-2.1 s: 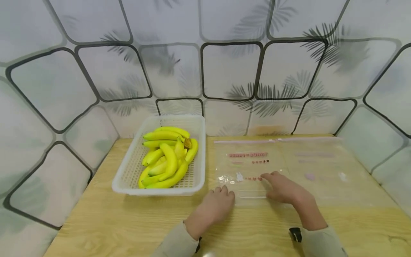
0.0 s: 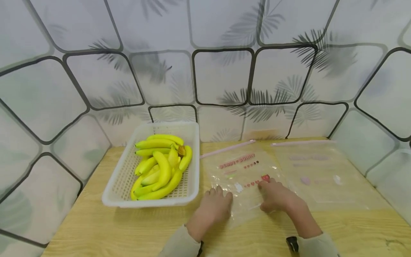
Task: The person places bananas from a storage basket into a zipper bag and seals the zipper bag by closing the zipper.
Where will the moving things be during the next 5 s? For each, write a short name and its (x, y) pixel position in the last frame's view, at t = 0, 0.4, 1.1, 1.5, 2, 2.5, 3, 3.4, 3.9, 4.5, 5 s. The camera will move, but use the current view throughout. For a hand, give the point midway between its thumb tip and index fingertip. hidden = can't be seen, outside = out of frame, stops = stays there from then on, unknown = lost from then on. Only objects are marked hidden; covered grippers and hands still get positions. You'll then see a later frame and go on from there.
left hand: (227, 201) (229, 204) (232, 207) (232, 207) (235, 208) (229, 206) (234, 210) (232, 211) (232, 209) (230, 212) (226, 213)
right hand: (263, 199) (263, 198) (261, 197) (260, 197) (262, 197) (261, 204) (264, 202) (267, 200) (271, 199) (272, 197) (270, 194)

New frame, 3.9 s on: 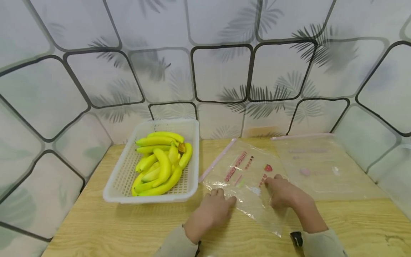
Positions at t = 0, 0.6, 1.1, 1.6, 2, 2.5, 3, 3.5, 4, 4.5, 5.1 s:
clear zipper bag with red print: (250, 179) (250, 181) (248, 182) (245, 183) (244, 181) (244, 179) (241, 179) (245, 179) (254, 175) (257, 172) (257, 172)
left hand: (231, 206) (229, 208) (225, 209) (226, 212) (226, 211) (220, 201) (221, 203) (226, 205) (231, 207) (237, 205) (223, 200)
right hand: (270, 195) (272, 193) (270, 191) (269, 188) (268, 193) (268, 193) (270, 192) (276, 179) (281, 173) (227, 182) (223, 179)

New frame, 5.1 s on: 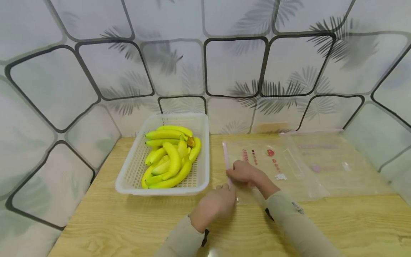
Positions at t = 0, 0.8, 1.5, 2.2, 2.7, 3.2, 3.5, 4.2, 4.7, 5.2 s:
left hand: (234, 195) (227, 198) (228, 187) (229, 187) (232, 177) (229, 170) (229, 167) (234, 167) stops
right hand: (232, 175) (238, 173) (241, 163) (252, 159) (257, 156) (258, 158) (252, 158) (257, 154) stops

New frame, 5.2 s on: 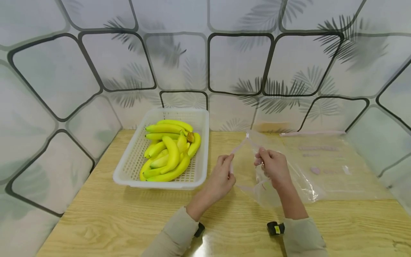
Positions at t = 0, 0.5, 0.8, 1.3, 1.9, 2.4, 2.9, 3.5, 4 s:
left hand: (233, 163) (234, 164) (237, 166) (236, 168) (232, 164) (228, 162) (230, 160) (203, 154) (194, 152)

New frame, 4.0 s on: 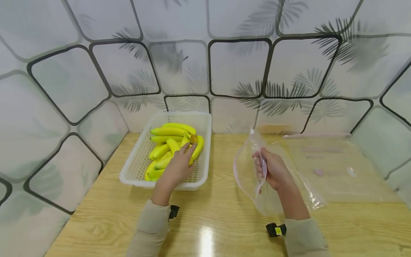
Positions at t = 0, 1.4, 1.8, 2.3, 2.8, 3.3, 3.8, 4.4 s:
clear zipper bag with red print: (272, 176) (268, 177) (269, 178) (270, 178) (268, 178) (261, 176) (263, 175) (260, 171)
small bunch of yellow bananas: (168, 163) (182, 148) (204, 151) (224, 169) (229, 174) (231, 170) (236, 168) (240, 170)
left hand: (195, 154) (174, 140) (184, 149) (209, 168) (214, 175) (219, 174) (221, 173) (224, 174)

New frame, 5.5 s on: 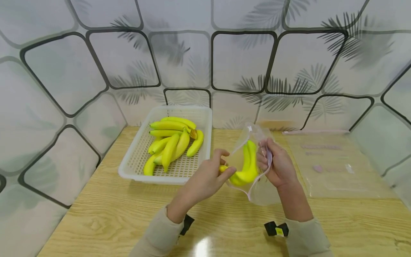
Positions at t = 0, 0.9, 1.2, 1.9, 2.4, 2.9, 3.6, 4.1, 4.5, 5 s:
clear zipper bag with red print: (260, 166) (259, 166) (259, 166) (264, 156) (272, 135) (280, 151) (259, 170) stops
small bunch of yellow bananas: (246, 168) (247, 168) (251, 170) (264, 164) (270, 159) (287, 172) (271, 197) stops
left hand: (232, 162) (232, 157) (229, 158) (228, 140) (236, 111) (236, 128) (225, 158) (223, 159) (223, 159) (209, 148)
right hand: (264, 142) (267, 140) (268, 139) (278, 128) (298, 103) (294, 111) (267, 137) (264, 140) stops

